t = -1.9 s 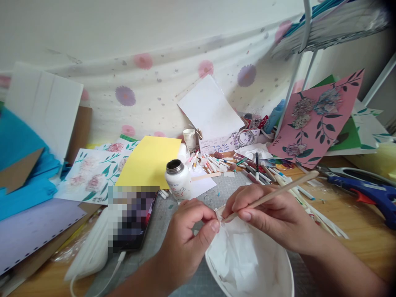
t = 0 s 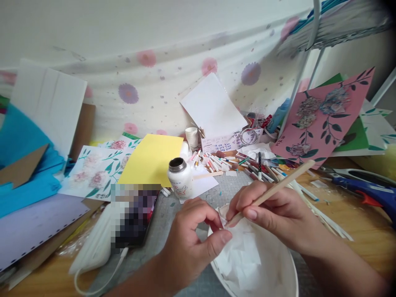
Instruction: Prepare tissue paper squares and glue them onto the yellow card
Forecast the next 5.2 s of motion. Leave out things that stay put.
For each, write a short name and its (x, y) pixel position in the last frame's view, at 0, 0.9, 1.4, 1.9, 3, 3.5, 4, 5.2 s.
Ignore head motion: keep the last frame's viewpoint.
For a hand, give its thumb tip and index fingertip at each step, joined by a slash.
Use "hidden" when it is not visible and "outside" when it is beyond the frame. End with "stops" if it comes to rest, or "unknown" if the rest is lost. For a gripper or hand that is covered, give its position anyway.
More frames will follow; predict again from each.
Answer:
wooden craft stick: (271, 191) (295, 173) (290, 185) (269, 184) (251, 195) (283, 190) (276, 196) (298, 214)
white tissue paper squares: (223, 222) (227, 210) (247, 229) hidden hidden hidden hidden hidden
white tissue paper squares: hidden hidden hidden (215, 214) (208, 201) (216, 214) (216, 219) (216, 206)
left hand: (228, 228)/(219, 235) (210, 214)/(210, 227) (226, 234)/(233, 238) (202, 208)/(207, 212) (211, 204)/(209, 191) (220, 218)/(212, 219) (211, 215)/(217, 224) (212, 224)/(204, 198)
right hand: (243, 212)/(238, 217) (268, 189)/(263, 193) (274, 208)/(270, 212) (253, 200)/(251, 207) (232, 212)/(234, 217) (257, 207)/(247, 202) (245, 215)/(235, 215) (240, 215)/(229, 217)

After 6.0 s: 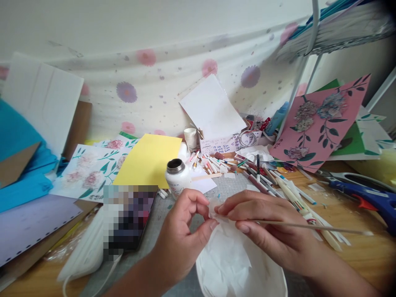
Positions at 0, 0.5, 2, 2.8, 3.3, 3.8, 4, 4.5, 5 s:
wooden craft stick: (297, 225) (288, 199) (278, 203) (289, 176) (286, 185) (285, 186) (285, 189) (284, 196) (278, 196)
left hand: (212, 220)/(205, 210) (211, 219)/(211, 220) (210, 217)/(209, 215) (205, 219)/(213, 217) (208, 215)/(207, 220) (204, 216)/(207, 208) (203, 215)/(212, 209) (203, 217)/(229, 221) (206, 220)/(227, 225)
right hand: (237, 225)/(225, 226) (243, 208)/(231, 209) (240, 220)/(231, 221) (259, 184)/(254, 186) (263, 200)/(255, 204) (258, 198)/(251, 197) (253, 203)/(244, 202) (243, 205)/(235, 205) (239, 208)/(232, 210)

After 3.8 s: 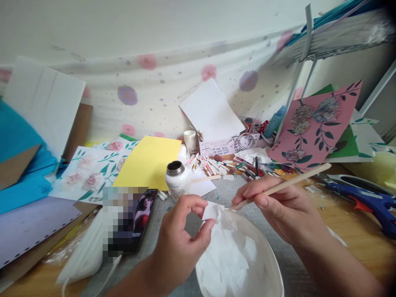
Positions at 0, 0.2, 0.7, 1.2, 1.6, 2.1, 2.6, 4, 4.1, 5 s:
wooden craft stick: (280, 187) (280, 191) (279, 197) (273, 197) (284, 212) (286, 209) (282, 202) (272, 179) (299, 184) (285, 198)
white tissue paper squares: (213, 212) (215, 214) (218, 213) (216, 212) (217, 218) (215, 218) (213, 220) (214, 220) (214, 220) (211, 218)
left hand: (203, 217)/(206, 209) (202, 216)/(211, 210) (203, 218)/(227, 222) (205, 221)/(226, 226) (208, 216)/(203, 202) (206, 212)/(203, 218) (205, 207)/(201, 217) (208, 211)/(212, 214) (210, 212)/(212, 213) (215, 224)/(211, 215)
right hand: (255, 199)/(248, 198) (250, 204)/(241, 202) (241, 206)/(233, 206) (237, 209)/(230, 211) (238, 224)/(230, 227) (240, 220)/(232, 221) (240, 213)/(235, 216) (248, 190)/(245, 196) (257, 197)/(248, 200) (243, 208)/(237, 211)

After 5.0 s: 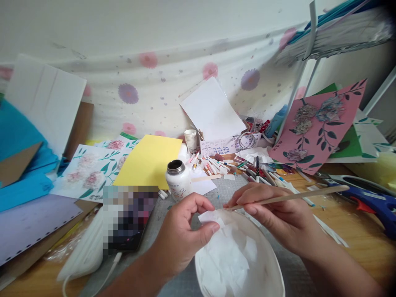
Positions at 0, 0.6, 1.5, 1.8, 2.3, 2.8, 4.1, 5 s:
wooden craft stick: (287, 198) (274, 180) (284, 204) (279, 202) (276, 204) (276, 205) (274, 200) (272, 200)
left hand: (216, 224)/(211, 214) (219, 221)/(214, 222) (214, 211)/(215, 226) (219, 218)/(214, 218) (215, 213)/(213, 224) (214, 211)/(211, 225) (213, 216)/(213, 228) (215, 218)/(223, 237)
right hand: (245, 208)/(238, 211) (247, 190)/(242, 196) (248, 218)/(233, 219) (246, 216)/(235, 217) (244, 221)/(233, 224) (243, 220)/(230, 223) (247, 215)/(235, 221) (247, 215)/(235, 217)

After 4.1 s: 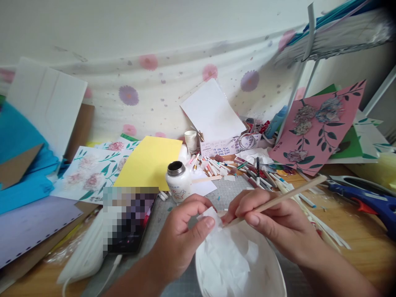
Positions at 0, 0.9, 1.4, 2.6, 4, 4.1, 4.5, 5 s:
wooden craft stick: (275, 201) (273, 201) (276, 191) (265, 177) (246, 186) (244, 187) (259, 186) (267, 191)
white tissue paper squares: (210, 219) (211, 221) (219, 220) hidden hidden hidden hidden hidden
white tissue paper squares: hidden hidden hidden (252, 194) (218, 214) (215, 216) (210, 212) (211, 211)
left hand: (213, 218)/(214, 230) (216, 219)/(224, 239) (214, 218)/(212, 228) (206, 206)/(209, 212) (221, 223)/(221, 200) (221, 221)/(219, 208) (213, 211)/(211, 217) (213, 211)/(209, 214)
right hand: (248, 217)/(235, 223) (247, 217)/(236, 219) (250, 204)/(241, 210) (255, 186)/(258, 194) (235, 193)/(232, 200) (233, 195)/(230, 200) (243, 197)/(236, 198) (246, 201)/(239, 201)

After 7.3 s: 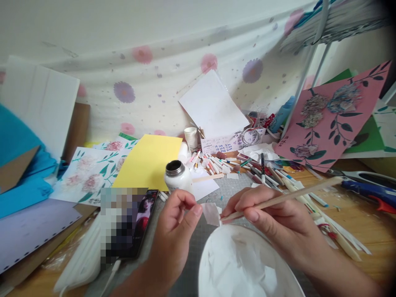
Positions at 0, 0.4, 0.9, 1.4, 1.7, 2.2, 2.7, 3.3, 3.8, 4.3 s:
wooden craft stick: (282, 200) (284, 209) (281, 191) (283, 172) (282, 179) (272, 197) (273, 199) (277, 205) (277, 190) (290, 174)
white tissue paper squares: (211, 214) (215, 221) (219, 221) (237, 204) (234, 216) (220, 228) (220, 227) (215, 223) (225, 230) (234, 220)
left hand: (199, 203)/(195, 209) (214, 225)/(212, 231) (210, 222)/(206, 230) (206, 225)/(203, 232) (220, 265)/(225, 265) (218, 237)/(222, 246) (214, 232)/(220, 243) (215, 228)/(215, 238) (212, 229)/(210, 239) (212, 234)/(209, 239)
right hand: (246, 212)/(231, 218) (238, 220)/(231, 227) (255, 206)/(246, 210) (269, 179)/(266, 183) (267, 186)/(264, 190) (250, 212)/(242, 219) (249, 213)/(240, 222) (240, 220)/(230, 228) (255, 203)/(247, 208) (272, 182)/(272, 186)

